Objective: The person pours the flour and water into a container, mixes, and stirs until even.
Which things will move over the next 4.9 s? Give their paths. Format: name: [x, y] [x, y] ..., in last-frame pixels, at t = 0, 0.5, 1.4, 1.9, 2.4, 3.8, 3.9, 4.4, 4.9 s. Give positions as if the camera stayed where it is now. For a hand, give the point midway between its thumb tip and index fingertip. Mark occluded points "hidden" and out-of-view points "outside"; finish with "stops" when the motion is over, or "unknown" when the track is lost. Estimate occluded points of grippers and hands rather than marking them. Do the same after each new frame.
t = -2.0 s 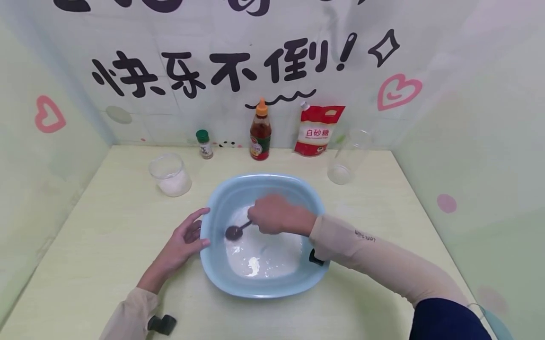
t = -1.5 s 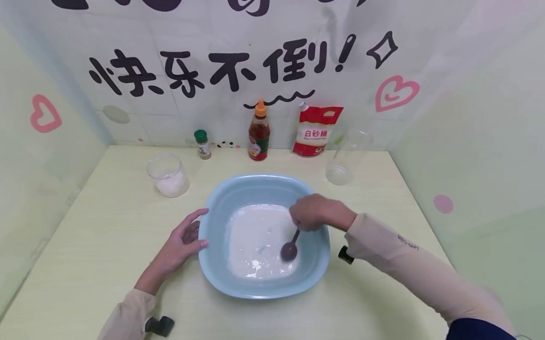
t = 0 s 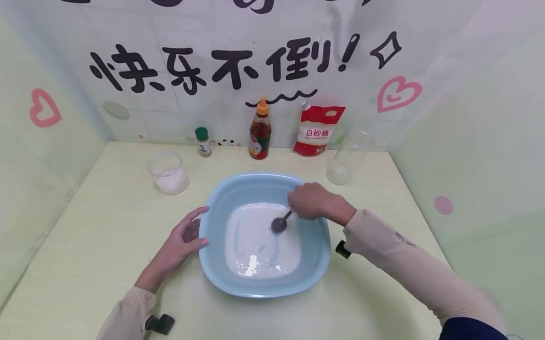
dark brown spoon: [284, 220] [239, 224] [284, 201] [259, 220] [278, 214] [254, 208] [250, 213] [278, 252] [265, 207]
right hand: [294, 215] [257, 219] [290, 199] [271, 216] [288, 209] [266, 205] [262, 210] [288, 235] [278, 202]

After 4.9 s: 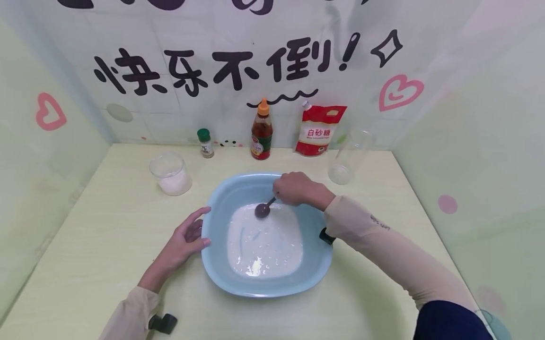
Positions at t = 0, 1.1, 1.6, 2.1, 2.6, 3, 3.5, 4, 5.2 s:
dark brown spoon: [267, 207] [297, 217] [253, 206] [265, 257] [286, 209] [247, 208] [263, 259] [294, 209] [290, 244]
right hand: [279, 201] [305, 206] [267, 204] [278, 242] [297, 201] [263, 206] [276, 245] [303, 203] [300, 229]

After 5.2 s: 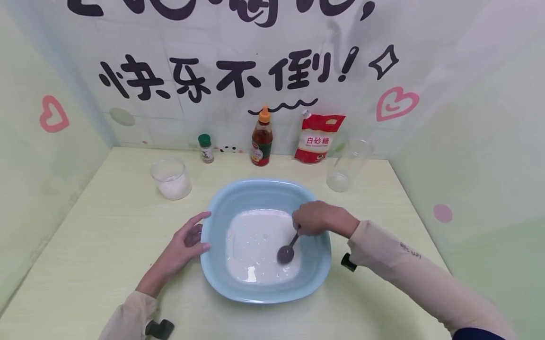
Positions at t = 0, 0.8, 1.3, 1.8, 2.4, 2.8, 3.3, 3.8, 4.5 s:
dark brown spoon: [290, 248] [239, 228] [262, 265] [284, 207] [241, 238] [287, 259] [273, 215] [245, 255] [296, 220]
right hand: [299, 234] [254, 226] [277, 254] [295, 203] [256, 231] [298, 244] [285, 212] [259, 247] [303, 208]

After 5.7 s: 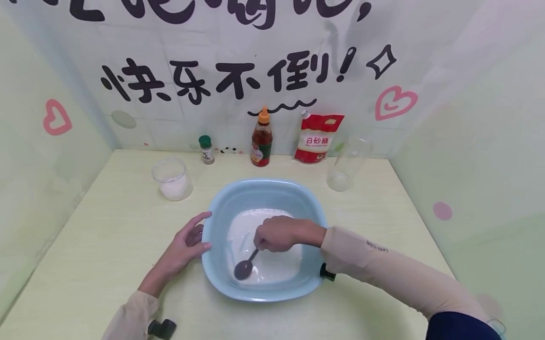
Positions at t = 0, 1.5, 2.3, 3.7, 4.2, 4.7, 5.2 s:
dark brown spoon: [249, 263] [274, 255] [249, 212] [248, 217] [263, 261] [297, 226] [252, 211]
right hand: [261, 251] [283, 242] [258, 210] [259, 212] [272, 247] [302, 213] [263, 209]

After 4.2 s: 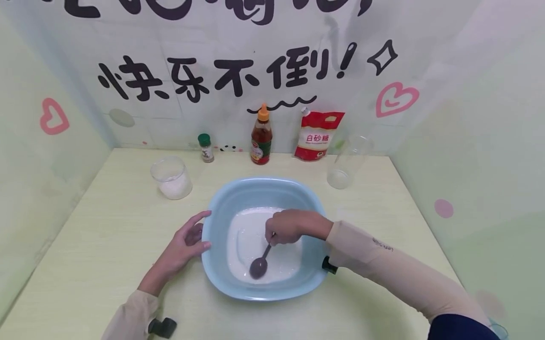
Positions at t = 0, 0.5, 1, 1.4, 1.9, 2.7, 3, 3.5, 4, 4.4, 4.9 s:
dark brown spoon: [263, 260] [298, 225] [252, 210] [260, 261] [295, 216] [244, 251] [273, 263] [286, 212] [241, 222] [241, 253] [296, 254]
right hand: [272, 246] [302, 211] [263, 207] [270, 248] [301, 207] [254, 242] [284, 251] [295, 205] [252, 217] [249, 246] [298, 239]

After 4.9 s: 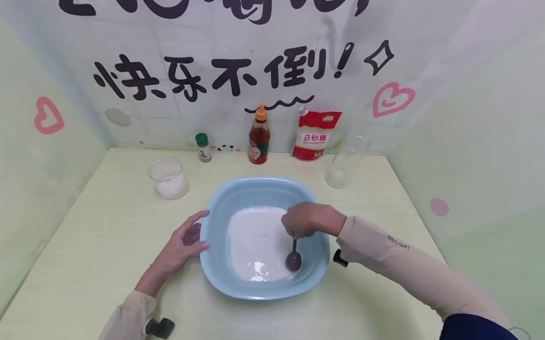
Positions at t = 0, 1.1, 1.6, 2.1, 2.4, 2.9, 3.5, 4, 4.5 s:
dark brown spoon: [294, 253] [267, 260] [290, 216] [255, 229] [258, 233] [266, 228] [273, 206] [298, 194] [345, 198]
right hand: [296, 238] [273, 246] [293, 206] [264, 222] [270, 228] [282, 222] [286, 217] [307, 212] [354, 217]

